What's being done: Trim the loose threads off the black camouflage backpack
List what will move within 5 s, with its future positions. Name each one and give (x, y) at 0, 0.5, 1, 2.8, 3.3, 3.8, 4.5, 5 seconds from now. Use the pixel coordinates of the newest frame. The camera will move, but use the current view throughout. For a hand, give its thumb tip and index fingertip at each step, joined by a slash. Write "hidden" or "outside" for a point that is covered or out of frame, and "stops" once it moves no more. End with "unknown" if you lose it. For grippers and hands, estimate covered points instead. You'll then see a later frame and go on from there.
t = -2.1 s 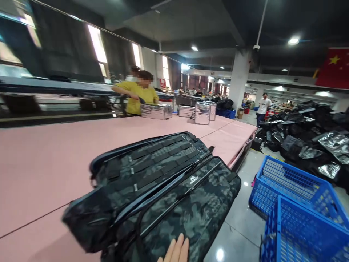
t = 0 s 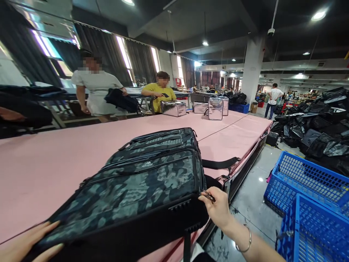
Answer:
black camouflage backpack: (139, 189) (152, 187) (162, 185) (140, 213) (96, 252) (98, 241) outside outside
thread snips with red loop: (209, 196) (219, 195) (227, 193) (243, 222) (197, 185) (174, 159) (174, 174) (181, 171)

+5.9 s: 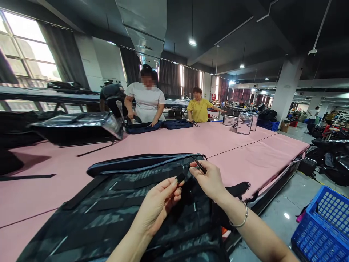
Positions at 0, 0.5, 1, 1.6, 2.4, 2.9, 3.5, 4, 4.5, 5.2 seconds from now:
thread snips with red loop: (202, 168) (203, 175) (203, 178) (200, 179) (198, 182) (200, 180) (190, 187) (206, 175) (197, 186) (197, 184)
right hand: (190, 169)/(188, 167) (191, 172)/(193, 178) (200, 179)/(202, 178) (199, 180)/(200, 179) (198, 185)/(199, 181) (196, 185)/(200, 179) (194, 181)/(187, 184) (199, 180)/(203, 177) (194, 190)/(197, 186) (195, 190)/(196, 188)

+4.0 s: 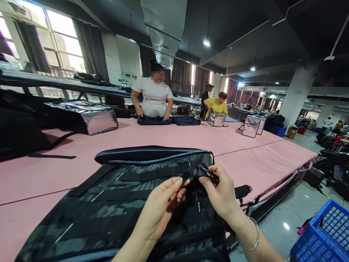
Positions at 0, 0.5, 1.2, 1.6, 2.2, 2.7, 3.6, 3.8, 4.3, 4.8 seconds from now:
black camouflage backpack: (136, 221) (137, 219) (137, 219) (136, 218) (138, 217) (139, 214) (140, 210) stops
thread snips with red loop: (209, 174) (200, 184) (200, 183) (201, 181) (215, 177) (214, 177) (210, 178) (209, 178) (208, 179) (206, 180)
left hand: (188, 181)/(186, 183) (187, 182)/(184, 185) (189, 181)/(187, 185) (188, 182)/(187, 185) (186, 181)/(183, 187) (189, 187)/(188, 186) (197, 176)/(198, 178) (194, 177)/(193, 179) (196, 177)/(194, 180) (193, 181)/(193, 183)
right hand: (203, 179)/(206, 176) (196, 188)/(200, 184) (197, 188)/(198, 186) (198, 186)/(199, 184) (205, 179)/(208, 176) (205, 179)/(207, 176) (201, 181)/(203, 176) (199, 181)/(202, 176) (199, 182)/(201, 178) (199, 184)/(201, 180)

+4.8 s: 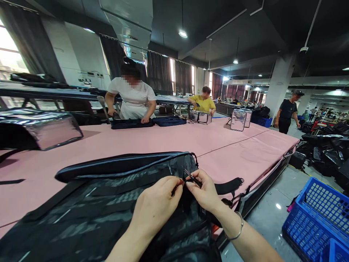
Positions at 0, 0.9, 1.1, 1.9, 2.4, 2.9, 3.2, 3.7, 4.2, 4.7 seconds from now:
black camouflage backpack: (120, 226) (124, 230) (124, 231) (127, 233) (130, 232) (131, 232) (127, 231) (124, 234) stops
thread snips with red loop: (195, 180) (194, 175) (197, 177) (203, 177) (204, 182) (200, 180) (198, 180) (227, 170) (204, 184) (197, 189)
left hand: (180, 184)/(181, 186) (181, 179)/(182, 180) (181, 177)/(183, 178) (187, 182)/(185, 183) (188, 181)/(186, 183) (188, 181)/(187, 183) (189, 181)/(187, 182) (185, 182)/(183, 184) (184, 180)/(185, 182) (178, 178)/(178, 182)
right hand: (187, 185)/(189, 181) (189, 180)/(189, 179) (191, 180)/(191, 179) (196, 177)/(197, 174) (200, 185)/(203, 182) (199, 182)/(200, 181) (200, 171)/(198, 181) (224, 159)/(224, 172) (198, 187)/(201, 185) (195, 190)/(197, 189)

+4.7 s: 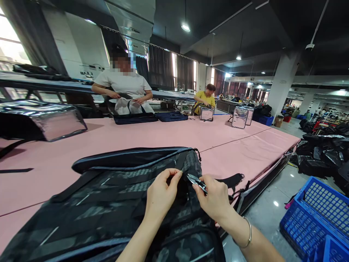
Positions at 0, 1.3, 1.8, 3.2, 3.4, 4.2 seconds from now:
thread snips with red loop: (198, 184) (188, 170) (193, 163) (195, 179) (193, 178) (209, 184)
left hand: (180, 172)/(180, 177) (165, 169)/(169, 169) (155, 166)/(171, 172) (182, 176)/(179, 176) stops
right hand: (197, 185)/(199, 184) (182, 170)/(177, 169) (188, 166)/(183, 170) (192, 180)/(194, 178) (190, 179)/(193, 178) (205, 166)/(203, 172)

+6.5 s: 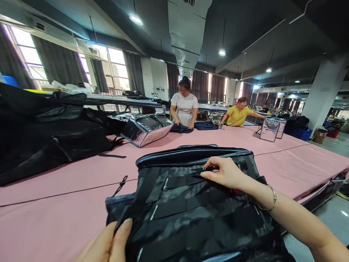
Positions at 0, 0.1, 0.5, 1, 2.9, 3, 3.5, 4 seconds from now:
black camouflage backpack: (199, 218) (201, 219) (201, 220) (207, 224) (211, 224) stops
thread snips with red loop: (209, 170) (208, 171) (210, 173) (209, 175) (200, 174) (200, 175) (196, 176) (191, 180)
right hand: (202, 176)/(203, 174) (201, 175)/(203, 173) (200, 178)/(202, 177) (205, 175)/(206, 175) (189, 175)/(197, 180) (188, 176)/(197, 180) (184, 183)/(193, 184) (181, 188)/(184, 187)

